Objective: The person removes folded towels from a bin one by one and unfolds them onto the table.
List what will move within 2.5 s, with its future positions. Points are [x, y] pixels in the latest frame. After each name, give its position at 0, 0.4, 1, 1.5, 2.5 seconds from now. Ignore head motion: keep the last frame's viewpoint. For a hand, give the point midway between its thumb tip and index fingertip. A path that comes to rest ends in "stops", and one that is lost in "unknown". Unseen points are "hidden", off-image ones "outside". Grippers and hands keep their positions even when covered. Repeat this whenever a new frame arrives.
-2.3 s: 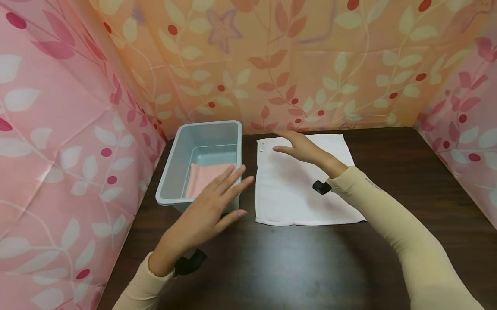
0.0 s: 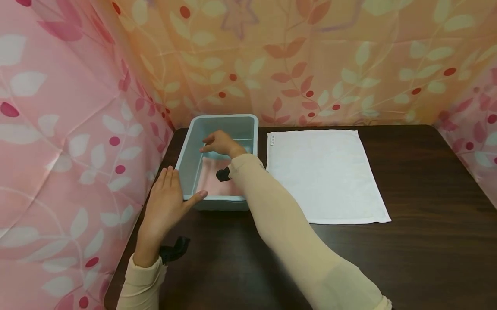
pink towel: [214, 177] [214, 177] [212, 179] [211, 174] [214, 156]

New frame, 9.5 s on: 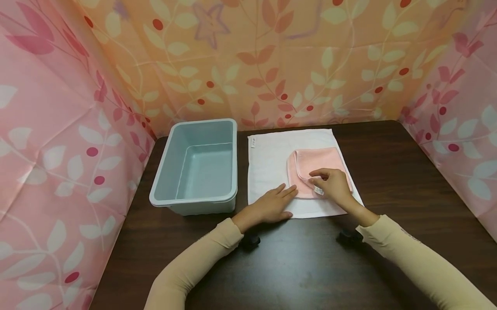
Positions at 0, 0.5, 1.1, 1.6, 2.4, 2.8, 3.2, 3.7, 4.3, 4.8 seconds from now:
pink towel: [318, 170] [325, 173] [346, 173] [343, 174] [346, 172] [346, 172] [345, 173] [348, 173] [343, 174] [343, 174]
right hand: [310, 177] [351, 153] [406, 164] [403, 181] [315, 182] [291, 195] [294, 192] [310, 168] [341, 148] [341, 155]

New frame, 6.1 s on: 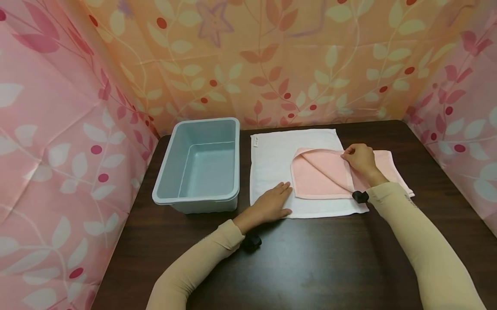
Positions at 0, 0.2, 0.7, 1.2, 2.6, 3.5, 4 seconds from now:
pink towel: [346, 174] [347, 174] [346, 177] [346, 177] [350, 174] [351, 187] [349, 202]
right hand: [345, 155] [345, 155] [334, 159] [330, 160] [351, 158] [349, 163] [347, 162]

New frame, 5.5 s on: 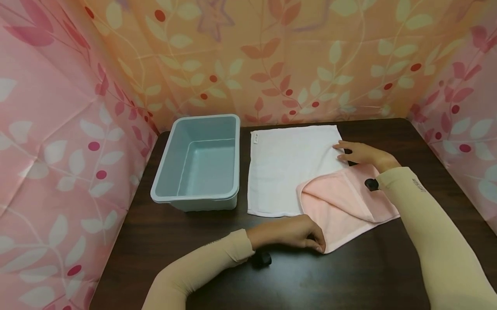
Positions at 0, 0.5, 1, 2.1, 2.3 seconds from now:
left hand: [324, 253] [325, 231] [321, 229] unknown
right hand: [336, 153] [336, 155] [342, 166] [304, 145] [299, 149]

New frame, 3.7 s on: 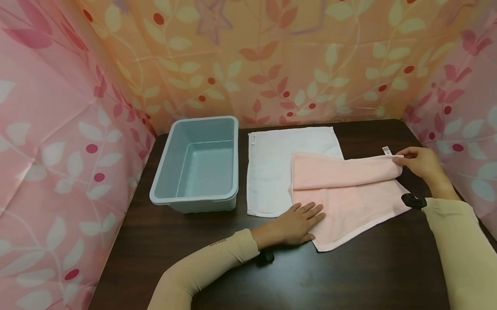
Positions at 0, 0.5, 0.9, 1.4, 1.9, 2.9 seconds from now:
right hand: [399, 157] [393, 131] [380, 141] [381, 149] [379, 149] [379, 182]

